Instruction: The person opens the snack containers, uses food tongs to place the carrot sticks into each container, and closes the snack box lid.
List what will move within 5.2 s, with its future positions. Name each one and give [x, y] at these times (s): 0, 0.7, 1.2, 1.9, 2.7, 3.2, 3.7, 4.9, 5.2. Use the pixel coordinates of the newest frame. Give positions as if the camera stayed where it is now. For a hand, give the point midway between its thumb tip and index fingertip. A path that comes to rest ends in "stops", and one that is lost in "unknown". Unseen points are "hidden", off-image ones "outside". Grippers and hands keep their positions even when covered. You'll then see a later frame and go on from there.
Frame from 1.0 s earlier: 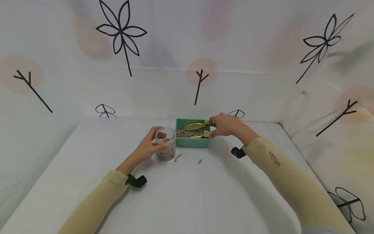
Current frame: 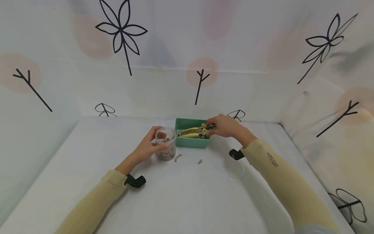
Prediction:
yellow food tongs: [206, 130] [212, 123] [215, 117] [195, 125] [195, 126] [206, 123] [218, 123] [208, 128] [207, 128]
bunch of brownish snack sticks: [181, 135] [182, 129] [183, 122] [165, 136] hidden hidden hidden hidden hidden
right hand: [211, 132] [220, 125] [222, 120] [203, 126] [203, 127] [213, 124] [224, 125] [215, 130] [214, 129]

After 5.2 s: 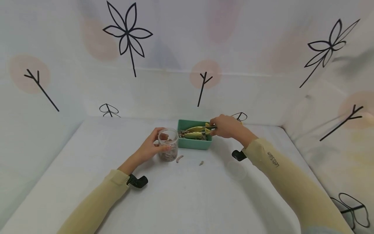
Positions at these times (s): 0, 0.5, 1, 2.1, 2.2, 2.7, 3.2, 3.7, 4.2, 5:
yellow food tongs: [209, 129] [213, 127] [217, 124] [196, 127] [195, 129] [198, 132] [200, 132] [205, 130] [215, 130] [206, 131]
bunch of brownish snack sticks: [183, 134] [184, 131] [188, 123] [162, 122] [161, 123] [165, 129] [167, 133] hidden hidden hidden
right hand: [216, 131] [219, 130] [224, 126] [204, 130] [203, 132] [206, 136] [208, 135] [213, 132] [221, 132] [212, 132]

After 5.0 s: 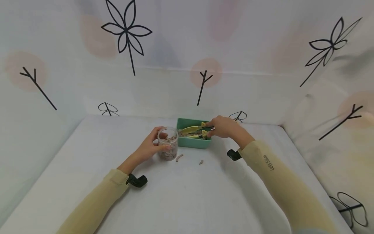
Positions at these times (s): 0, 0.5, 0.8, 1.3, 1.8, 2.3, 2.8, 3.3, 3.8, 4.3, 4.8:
yellow food tongs: [206, 130] [206, 131] [208, 130] [212, 126] [217, 120] [206, 125] [199, 129] [200, 131] [219, 135] [250, 143] [259, 150]
bunch of brownish snack sticks: hidden [181, 133] [181, 132] [184, 127] [186, 120] [171, 127] [165, 133] hidden hidden hidden hidden
right hand: [212, 131] [212, 132] [214, 131] [220, 127] [225, 123] [213, 126] [207, 129] [209, 130] [227, 136] [257, 145] [267, 153]

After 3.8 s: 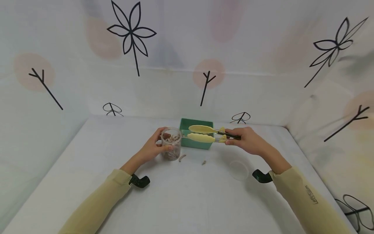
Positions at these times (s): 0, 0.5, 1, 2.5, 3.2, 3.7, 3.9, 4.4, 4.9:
yellow food tongs: [222, 136] [253, 144] [262, 152] stops
clear plastic snack jar: [171, 145] [172, 145] [171, 144] [171, 144] [171, 144] [171, 144] [170, 144] [176, 149] [181, 155]
clear round lid: [238, 171] [238, 171] [238, 171] [238, 171] [237, 171] [236, 164] [234, 159] [212, 158] [202, 155]
left hand: [176, 138] [176, 138] [176, 138] [176, 138] [176, 140] [176, 141] [175, 141] [181, 148] [191, 157]
right hand: [231, 137] [261, 146] [270, 154] [257, 152] [237, 171] [236, 163] [233, 158] [216, 157] [205, 155]

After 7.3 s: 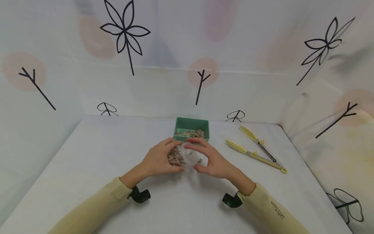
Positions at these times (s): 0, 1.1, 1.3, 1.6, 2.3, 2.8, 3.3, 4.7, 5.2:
clear plastic snack jar: [178, 155] [180, 158] [178, 163] [177, 164] [179, 161] [178, 159] [178, 160] [164, 142] [157, 143]
clear round lid: [189, 155] [189, 156] [190, 159] [190, 159] [190, 158] [188, 157] [188, 159] [166, 137] [157, 135]
left hand: [189, 157] [190, 160] [191, 163] [191, 164] [190, 160] [189, 159] [189, 161] [171, 143] [163, 139]
right hand: [194, 157] [192, 157] [195, 163] [194, 164] [194, 160] [192, 157] [192, 161] [202, 153] [215, 154]

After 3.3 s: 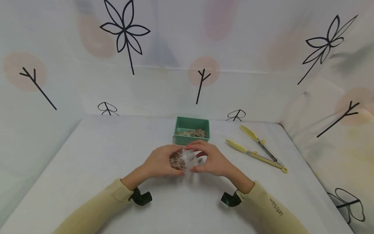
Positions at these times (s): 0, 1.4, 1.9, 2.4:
clear plastic snack jar: [179, 160] [164, 142] [157, 142] [156, 142]
clear round lid: [189, 159] [166, 137] [157, 134] [156, 134]
left hand: [190, 161] [171, 142] [163, 139] [158, 140]
right hand: [192, 160] [203, 152] [215, 154] [218, 155]

